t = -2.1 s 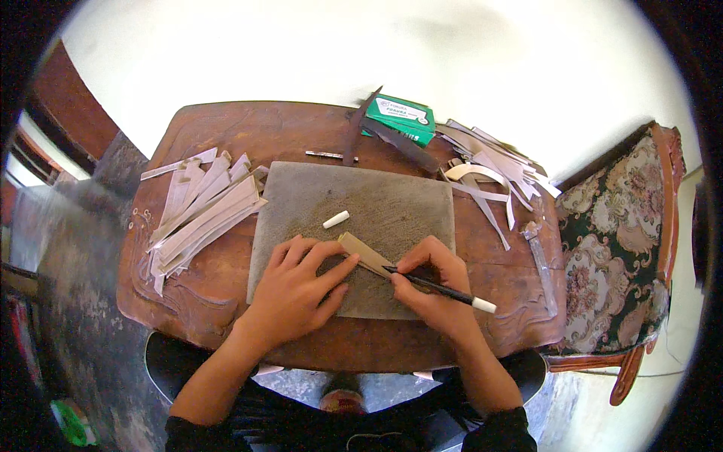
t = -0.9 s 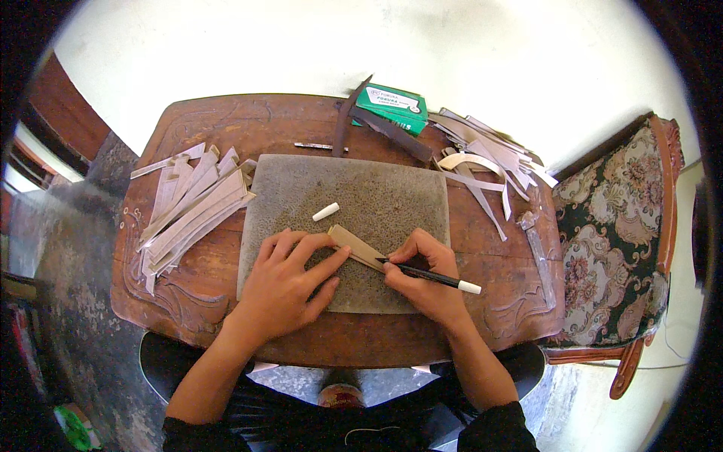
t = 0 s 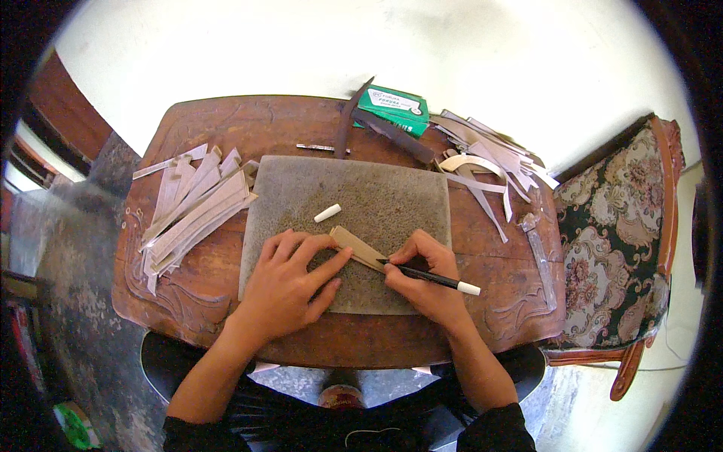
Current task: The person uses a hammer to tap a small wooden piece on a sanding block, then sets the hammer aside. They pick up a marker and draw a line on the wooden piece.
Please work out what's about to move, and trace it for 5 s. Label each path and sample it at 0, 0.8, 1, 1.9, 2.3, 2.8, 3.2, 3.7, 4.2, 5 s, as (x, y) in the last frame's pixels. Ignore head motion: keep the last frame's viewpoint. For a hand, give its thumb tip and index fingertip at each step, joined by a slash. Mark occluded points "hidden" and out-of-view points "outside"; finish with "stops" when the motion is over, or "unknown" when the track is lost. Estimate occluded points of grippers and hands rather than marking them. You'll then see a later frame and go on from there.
black marker with white end: (429, 276) (439, 276) (436, 279) (435, 279) (439, 281) (444, 284) (441, 284) (440, 284) (438, 285) (461, 294)
left hand: (331, 284)/(350, 251) (327, 289)/(359, 260) stops

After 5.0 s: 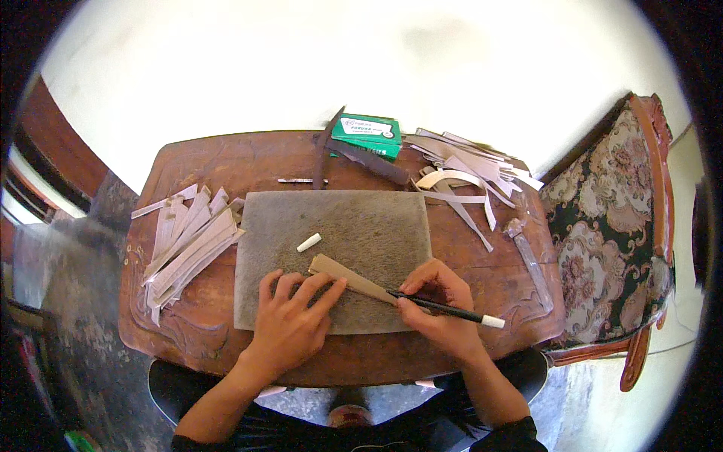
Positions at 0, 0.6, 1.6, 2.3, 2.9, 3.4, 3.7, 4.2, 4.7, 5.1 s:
black marker with white end: (445, 308) (431, 304) (429, 304) (436, 300) (446, 315) (438, 307) (437, 307) (436, 306) (436, 306) (456, 299)

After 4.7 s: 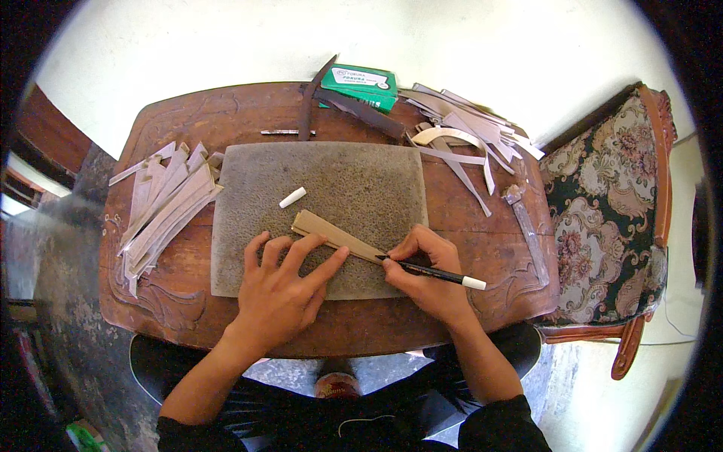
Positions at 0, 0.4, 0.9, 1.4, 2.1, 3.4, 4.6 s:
black marker with white end: (430, 271) (453, 264) (455, 277) (440, 273) (439, 272) (434, 270) (441, 275)
left hand: (315, 285)/(344, 252) (317, 282)/(342, 251) (317, 284)/(341, 252) (316, 283)/(341, 252) (316, 284)/(341, 252) (335, 288)/(346, 255) (338, 290)/(348, 258)
right hand: (385, 265)/(402, 258) (400, 257)/(416, 253) (403, 267)/(419, 260) (393, 266)/(411, 260) (393, 265)/(409, 261) (393, 268)/(405, 258) (397, 270)/(414, 263)

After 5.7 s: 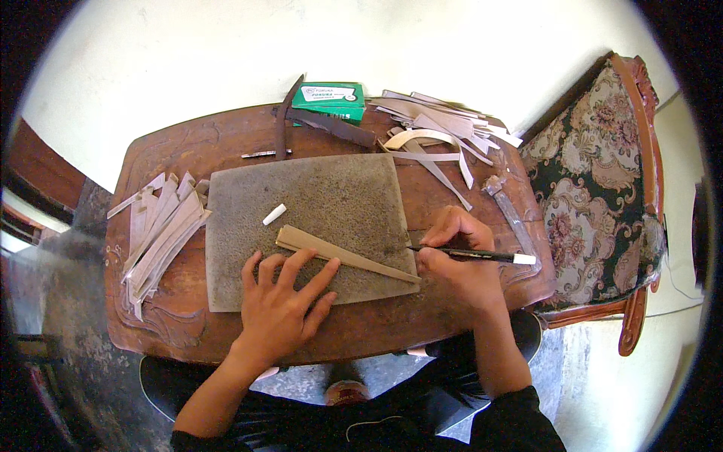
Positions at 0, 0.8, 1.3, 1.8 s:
black marker with white end: (472, 254) (431, 276) (410, 286) (432, 277)
tapered tan wooden piece: (345, 257) (342, 255) (333, 238) (357, 252)
left hand: (326, 298)/(333, 264) (328, 295)/(333, 264) (318, 286)/(324, 253) (310, 283)/(315, 249)
right hand: (418, 251)/(433, 247) (389, 261)/(391, 244) (384, 273)/(381, 251) (412, 271)/(401, 259)

